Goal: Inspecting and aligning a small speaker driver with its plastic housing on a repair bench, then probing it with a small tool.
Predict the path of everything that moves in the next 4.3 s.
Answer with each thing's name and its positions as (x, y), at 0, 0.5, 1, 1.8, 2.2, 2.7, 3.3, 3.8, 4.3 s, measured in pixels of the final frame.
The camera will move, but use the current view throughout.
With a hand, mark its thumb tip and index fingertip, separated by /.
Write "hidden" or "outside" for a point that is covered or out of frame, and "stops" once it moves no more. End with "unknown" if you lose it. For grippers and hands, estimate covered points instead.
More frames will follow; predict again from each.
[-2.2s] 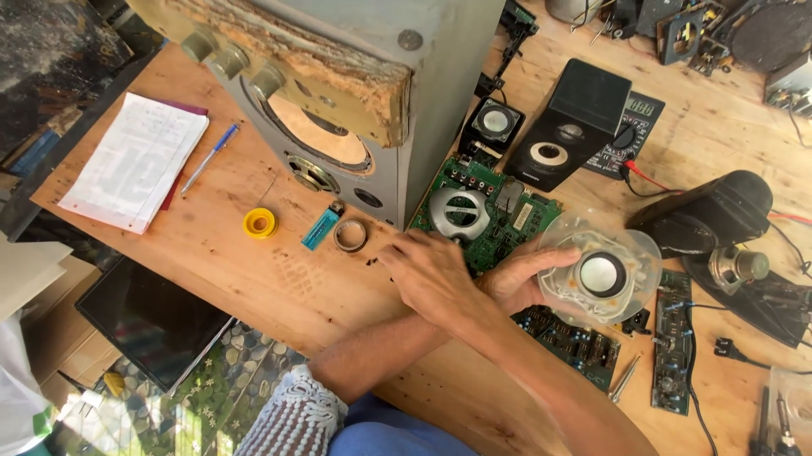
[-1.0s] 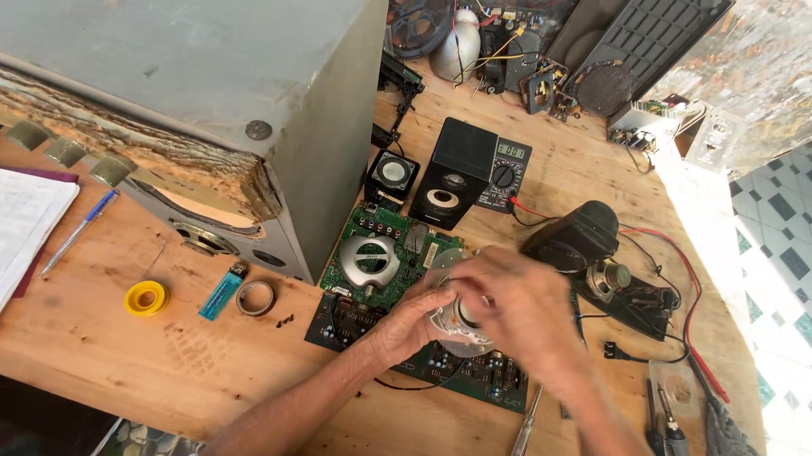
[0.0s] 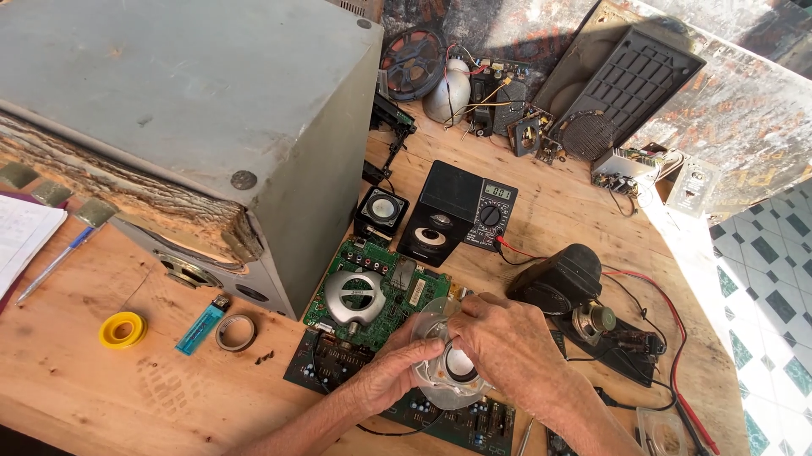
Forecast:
small speaker driver in clear plastic housing: (454, 360) (457, 360) (462, 362) (456, 355) (452, 343) (455, 355) (447, 358) (444, 361) (449, 364)
clear-handled tester screwdriver: (525, 437) (525, 437) (525, 437) (525, 437) (525, 437) outside outside (537, 382) (523, 367)
left hand: (443, 344)/(447, 319) (444, 344)/(451, 318) (447, 347)/(452, 323) (442, 340)/(458, 323) (432, 329)/(445, 315) (436, 342)/(451, 323) (429, 352)/(441, 321) (428, 357)/(438, 318) (432, 360)/(442, 320)
right hand: (455, 333)/(465, 341) (455, 336)/(464, 334) (463, 342)/(466, 342) (491, 337)/(501, 342) outside/(588, 449) outside outside/(524, 455) (526, 385)/(548, 362) (513, 370)/(535, 351)

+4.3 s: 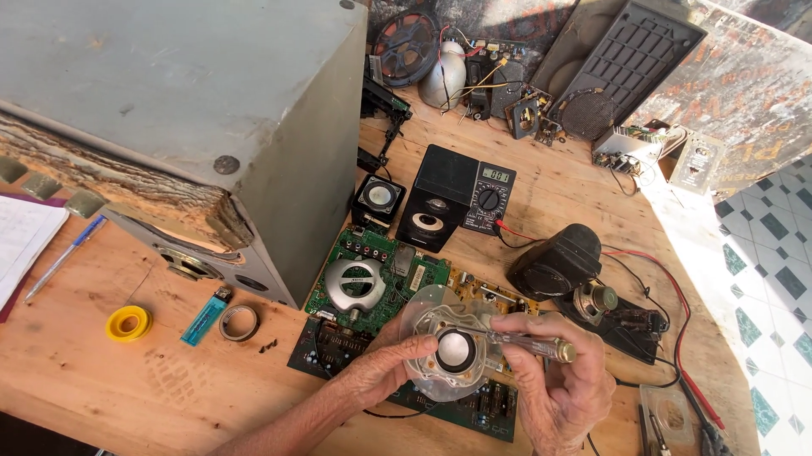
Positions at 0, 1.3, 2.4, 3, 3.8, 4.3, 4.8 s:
clear-handled tester screwdriver: (523, 341) (502, 335) (478, 325) (480, 331) (492, 331) (488, 331) (497, 332)
right hand: (514, 346)/(536, 327) (502, 341)/(521, 324) (484, 340)/(515, 318) (467, 328)/(515, 321) (477, 324)/(521, 319) (465, 325)/(499, 316) (483, 328)/(510, 313)

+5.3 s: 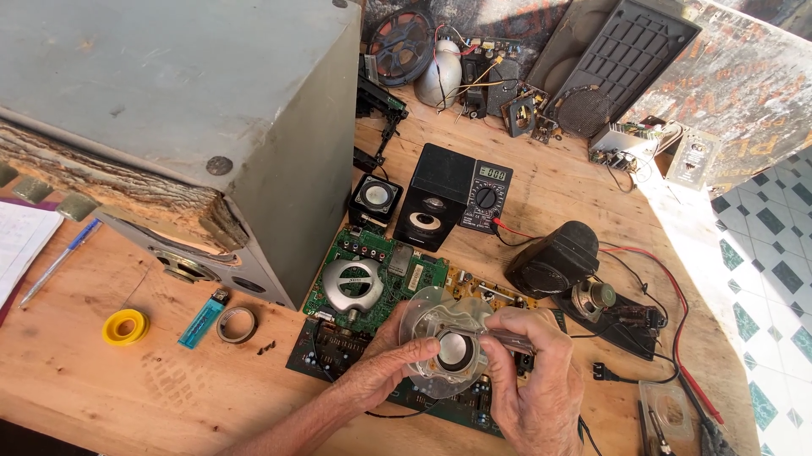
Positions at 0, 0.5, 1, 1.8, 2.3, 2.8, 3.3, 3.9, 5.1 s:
small speaker driver in clear plastic housing: (450, 345) (446, 334) (445, 338) (450, 340) (462, 336) (451, 333) (446, 330) (443, 327) (444, 317)
clear-handled tester screwdriver: (499, 338) (494, 347) (481, 355) (560, 371) (378, 336) (340, 311) (337, 309) (421, 353) (471, 368)
left hand: (436, 342)/(435, 303) (431, 332)/(435, 298) (431, 335)/(436, 299) (433, 336)/(437, 296) (397, 328)/(420, 326) (430, 327)/(435, 293) (426, 324)/(434, 291) (422, 323)/(430, 289) (423, 331)/(417, 291)
right hand: (489, 340)/(509, 320) (476, 342)/(513, 343) (477, 367)/(478, 341) (555, 368)/(567, 360) (326, 355)/(297, 362) (300, 332)/(290, 351) (296, 329)/(286, 350) (308, 366)/(314, 365) (444, 351)/(441, 347)

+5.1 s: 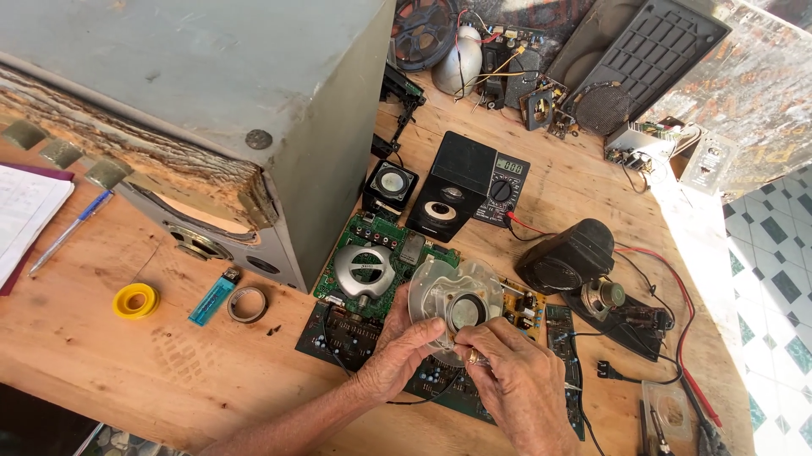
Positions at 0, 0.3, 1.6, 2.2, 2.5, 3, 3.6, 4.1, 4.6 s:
clear-handled tester screwdriver: (488, 362) (481, 358) (466, 330) (467, 329) (468, 328) (464, 343) (558, 337) (561, 338) (564, 334)
left hand: (440, 323)/(432, 282) (443, 324)/(437, 289) (445, 323)/(449, 297) (446, 327)/(458, 298) (446, 325)/(462, 301) (446, 323)/(464, 307) (447, 325)/(459, 303) stops
right hand: (462, 344)/(459, 340) (481, 356)/(463, 345) (475, 339)/(457, 332) (465, 339)/(461, 336) (456, 336)/(455, 333) (465, 339)/(455, 335) (468, 352)/(449, 330) (471, 337)/(458, 333) (473, 336)/(468, 339)

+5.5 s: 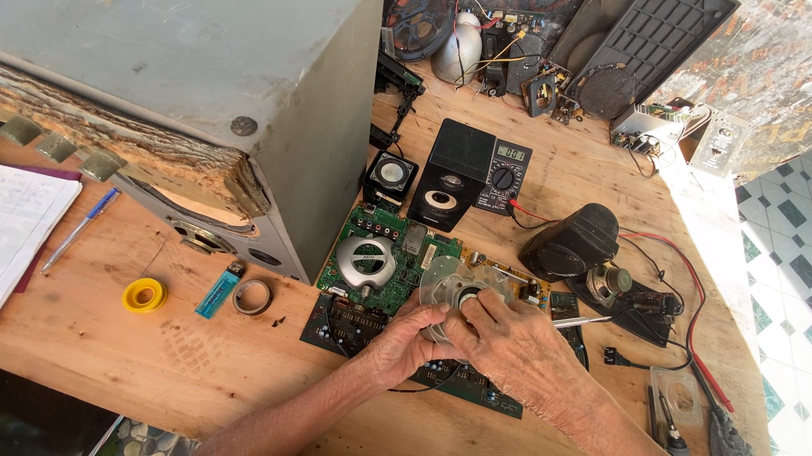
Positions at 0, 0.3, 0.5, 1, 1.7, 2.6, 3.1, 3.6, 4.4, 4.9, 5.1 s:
small speaker driver in clear plastic housing: (463, 305) (466, 308) (470, 309) stops
clear-handled tester screwdriver: (565, 323) (550, 333) (536, 343) (538, 356) (537, 358) (534, 371) (526, 371) (518, 339) (502, 323) stops
left hand: (447, 308)/(454, 290) (450, 310)/(457, 289) (450, 317)/(456, 285) (456, 327)/(462, 282) stops
right hand: (476, 318)/(468, 321) (496, 335)/(472, 314) (542, 361)/(514, 329) (548, 374)/(546, 343) (545, 370)/(542, 340) (528, 382)/(531, 353) (517, 383)/(538, 359) (506, 346)/(525, 315) (493, 327)/(525, 297) (492, 327)/(519, 300) (500, 332)/(517, 304)

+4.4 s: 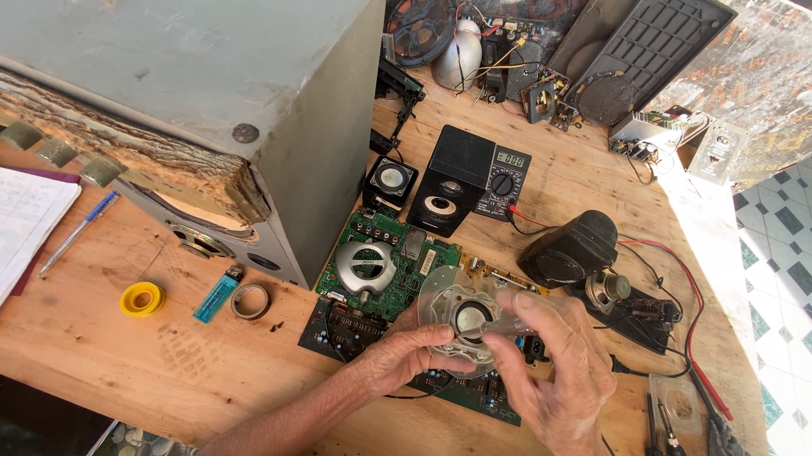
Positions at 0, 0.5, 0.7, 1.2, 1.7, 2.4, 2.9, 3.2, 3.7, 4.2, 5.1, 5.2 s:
clear-handled tester screwdriver: (500, 328) (499, 334) (502, 332) (504, 340) (505, 332) (525, 342) (527, 364) (514, 361) (527, 343) (539, 336) (548, 409) (509, 382)
right hand: (492, 332)/(523, 302) (490, 332)/(518, 306) (498, 337)/(516, 310) (500, 351)/(517, 318) (491, 342)/(527, 311) (512, 336)/(560, 318) (508, 361)/(547, 357) (514, 374)/(538, 359) (520, 346)/(558, 324) (525, 340)/(562, 316) (530, 400)/(520, 392) (506, 381)/(493, 348)

